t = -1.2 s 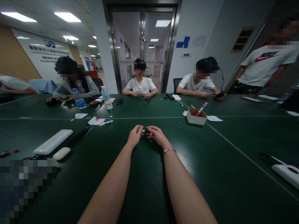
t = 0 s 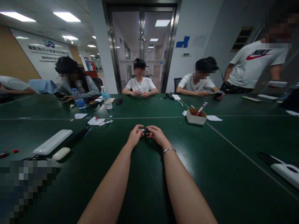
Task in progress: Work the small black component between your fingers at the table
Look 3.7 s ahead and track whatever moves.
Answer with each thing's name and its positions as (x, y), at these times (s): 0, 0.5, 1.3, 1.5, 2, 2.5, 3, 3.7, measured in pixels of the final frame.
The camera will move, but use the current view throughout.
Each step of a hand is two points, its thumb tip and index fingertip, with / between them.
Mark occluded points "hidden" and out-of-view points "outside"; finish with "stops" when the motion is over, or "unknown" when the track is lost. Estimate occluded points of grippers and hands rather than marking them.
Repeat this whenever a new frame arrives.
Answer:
left hand: (143, 129)/(144, 127) (143, 128)/(142, 132) (141, 127)/(141, 133) (142, 127)/(142, 134) (141, 126)/(141, 136) (139, 126)/(140, 135) (139, 126)/(141, 135) (143, 129)/(144, 128)

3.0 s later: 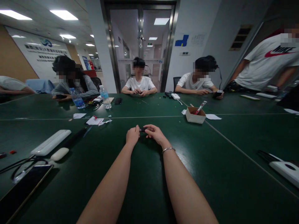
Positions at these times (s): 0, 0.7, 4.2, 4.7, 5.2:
left hand: (138, 125)/(140, 134) (142, 129)/(143, 128) unknown
right hand: (144, 131)/(144, 127) (147, 126)/(146, 127) stops

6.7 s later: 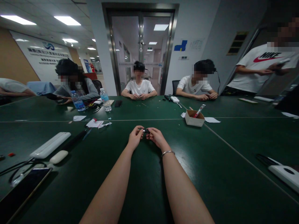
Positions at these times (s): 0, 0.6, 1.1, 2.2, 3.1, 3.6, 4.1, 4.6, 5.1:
left hand: (143, 130)/(143, 129) (143, 130)/(143, 129) (143, 130)/(143, 131) (143, 130)/(143, 134) (143, 129)/(143, 136) (141, 128)/(142, 136) (139, 127)/(141, 135) stops

